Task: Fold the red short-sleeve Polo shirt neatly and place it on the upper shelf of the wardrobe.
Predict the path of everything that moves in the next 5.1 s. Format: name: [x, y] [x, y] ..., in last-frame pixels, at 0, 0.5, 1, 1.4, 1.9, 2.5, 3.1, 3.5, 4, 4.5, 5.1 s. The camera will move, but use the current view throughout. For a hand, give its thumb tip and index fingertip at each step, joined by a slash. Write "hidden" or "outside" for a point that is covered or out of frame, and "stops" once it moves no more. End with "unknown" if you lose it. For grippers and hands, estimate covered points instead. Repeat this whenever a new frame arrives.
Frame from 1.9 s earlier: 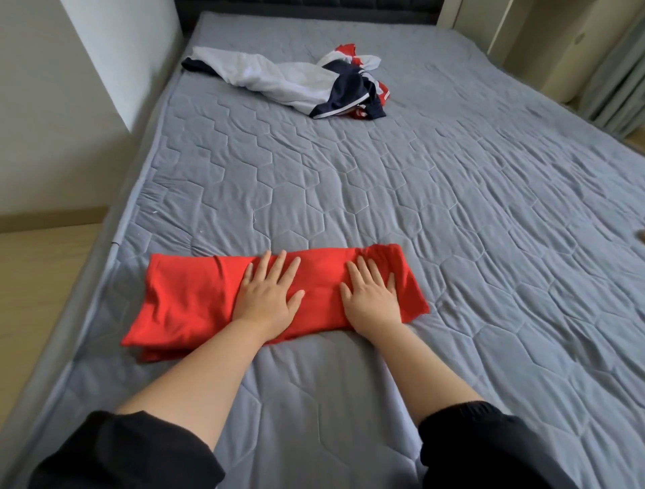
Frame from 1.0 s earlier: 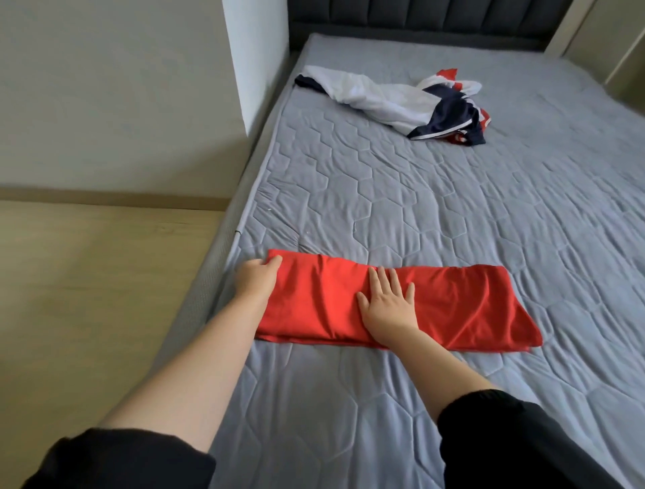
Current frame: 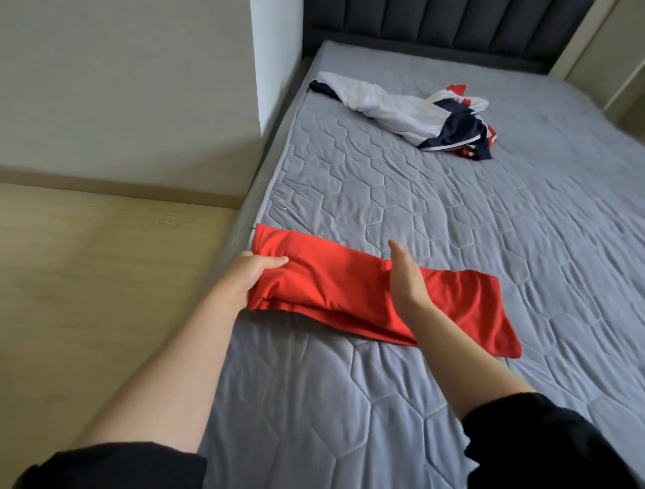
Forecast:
red polo shirt: [381, 294] [369, 297] [418, 299] [424, 299] [422, 303] [425, 307] [418, 308] [414, 309] [424, 306] [423, 220] hidden
left hand: [288, 263]/[280, 261] [307, 261]/[297, 252] [396, 291]/[401, 271] [419, 300]/[413, 271] [426, 301]/[415, 269] [429, 315]/[424, 278] [427, 320]/[423, 283] [426, 322]/[419, 281] [424, 317]/[417, 278] [418, 212]/[399, 193] unknown
right hand: [392, 249]/[386, 243] [347, 262]/[333, 270] [502, 271]/[451, 276] [464, 305]/[460, 278] [446, 277]/[462, 297] [468, 276]/[469, 294] [489, 305]/[486, 293] [436, 294]/[457, 280] [438, 301]/[442, 309] [438, 217]/[441, 217] unknown

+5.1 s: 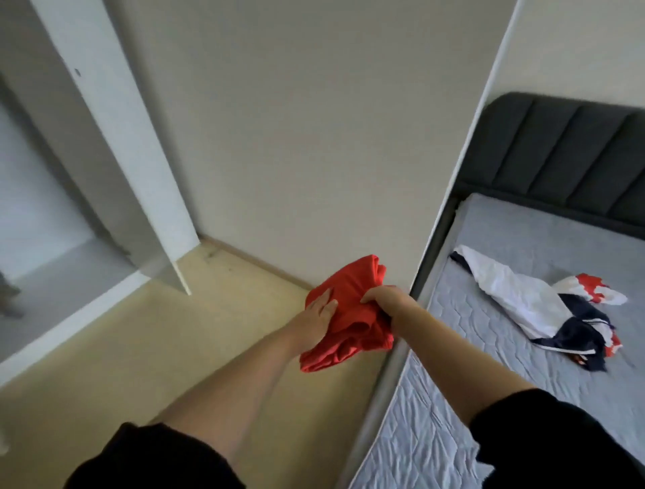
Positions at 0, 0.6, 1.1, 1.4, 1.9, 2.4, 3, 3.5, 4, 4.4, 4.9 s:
red polo shirt: [349, 315] [56, 158] outside outside outside outside outside outside outside stops
left hand: [334, 297]/[330, 285] [0, 162]/[33, 180] outside outside outside outside outside outside outside outside outside
right hand: [360, 303]/[359, 296] [79, 138]/[71, 138] outside outside outside outside outside outside outside outside outside

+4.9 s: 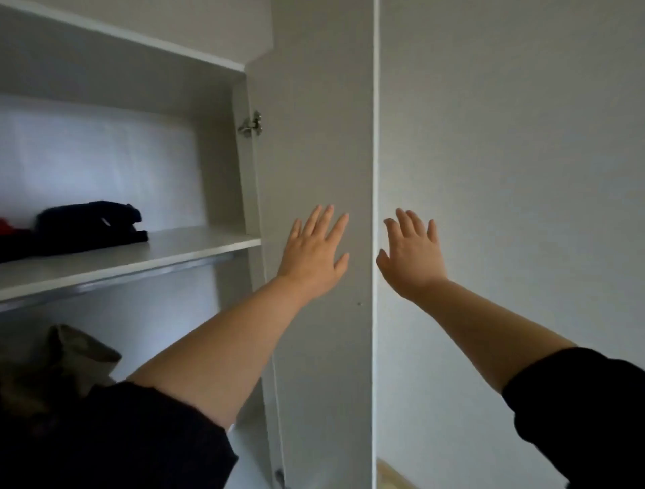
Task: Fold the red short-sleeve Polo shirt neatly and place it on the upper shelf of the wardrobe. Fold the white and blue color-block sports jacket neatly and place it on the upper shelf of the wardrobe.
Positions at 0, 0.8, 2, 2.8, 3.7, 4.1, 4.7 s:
left hand: [346, 250]/[342, 210] outside outside outside outside outside outside
right hand: [381, 247]/[387, 217] outside unknown

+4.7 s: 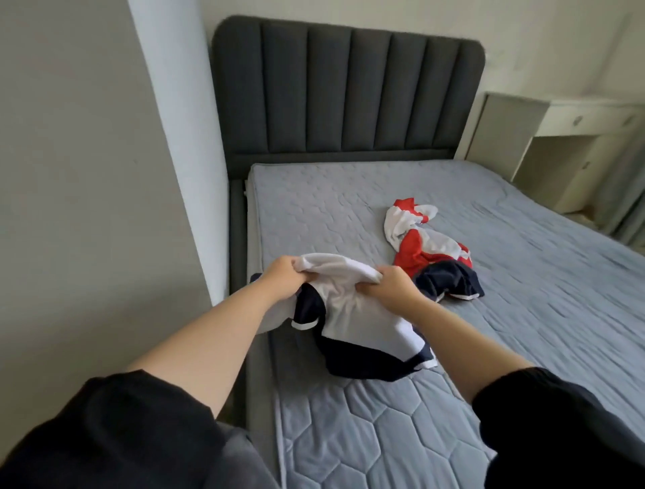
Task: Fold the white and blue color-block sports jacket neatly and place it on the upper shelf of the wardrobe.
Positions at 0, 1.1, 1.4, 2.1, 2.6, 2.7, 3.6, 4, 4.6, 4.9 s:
white and navy sports jacket: [358, 318] [285, 256] [301, 198] [233, 89] [136, 47] [83, 41] outside outside outside outside
left hand: [316, 273]/[316, 273] [232, 99]/[229, 99] outside outside outside unknown
right hand: [358, 286]/[370, 293] [354, 80]/[361, 102] outside outside outside outside outside outside outside outside

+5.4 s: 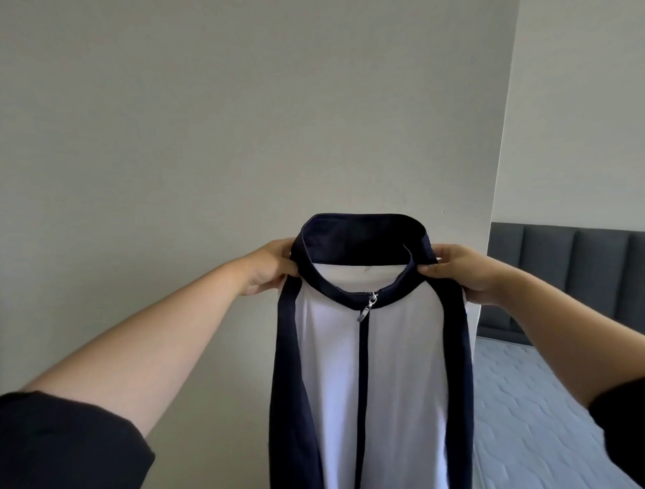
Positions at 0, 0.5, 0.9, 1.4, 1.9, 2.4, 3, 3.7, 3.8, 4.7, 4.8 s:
white and navy sports jacket: [368, 378] [368, 409] [390, 402] [428, 393] outside outside outside outside outside outside outside
left hand: [301, 279]/[323, 257] [318, 276]/[313, 283] [332, 298]/[328, 295] [404, 307]/[391, 294] [567, 225]/[577, 224] outside outside outside outside outside outside
right hand: [415, 271]/[404, 267] [413, 286]/[432, 286] [436, 281]/[438, 278] [485, 268]/[489, 262] outside outside outside outside outside outside outside

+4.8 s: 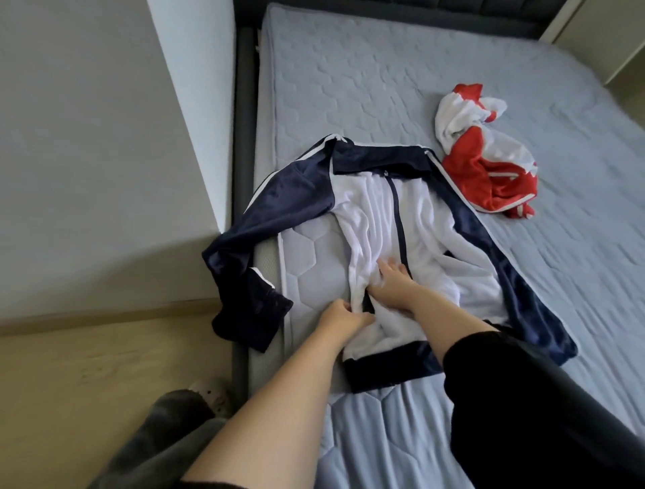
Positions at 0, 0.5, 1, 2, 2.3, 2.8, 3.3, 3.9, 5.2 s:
white and navy sports jacket: [403, 257] [421, 266] [434, 268] [436, 282] [436, 303] [430, 298] [430, 307] [433, 308] [410, 291]
left hand: [377, 317]/[364, 318] [393, 317]/[386, 283] [392, 362]/[422, 311] [387, 376]/[394, 382] [421, 434]/[394, 433] [321, 358]/[308, 354] [408, 411]/[415, 364] [376, 349]/[370, 311] [231, 230]/[251, 229]
right hand: [366, 283]/[377, 262] [507, 317]/[523, 304] outside [541, 371]/[545, 366] [545, 390]/[541, 395] [562, 414]/[567, 405] [517, 393]/[530, 372] [448, 330]/[466, 303] [356, 277]/[383, 258]

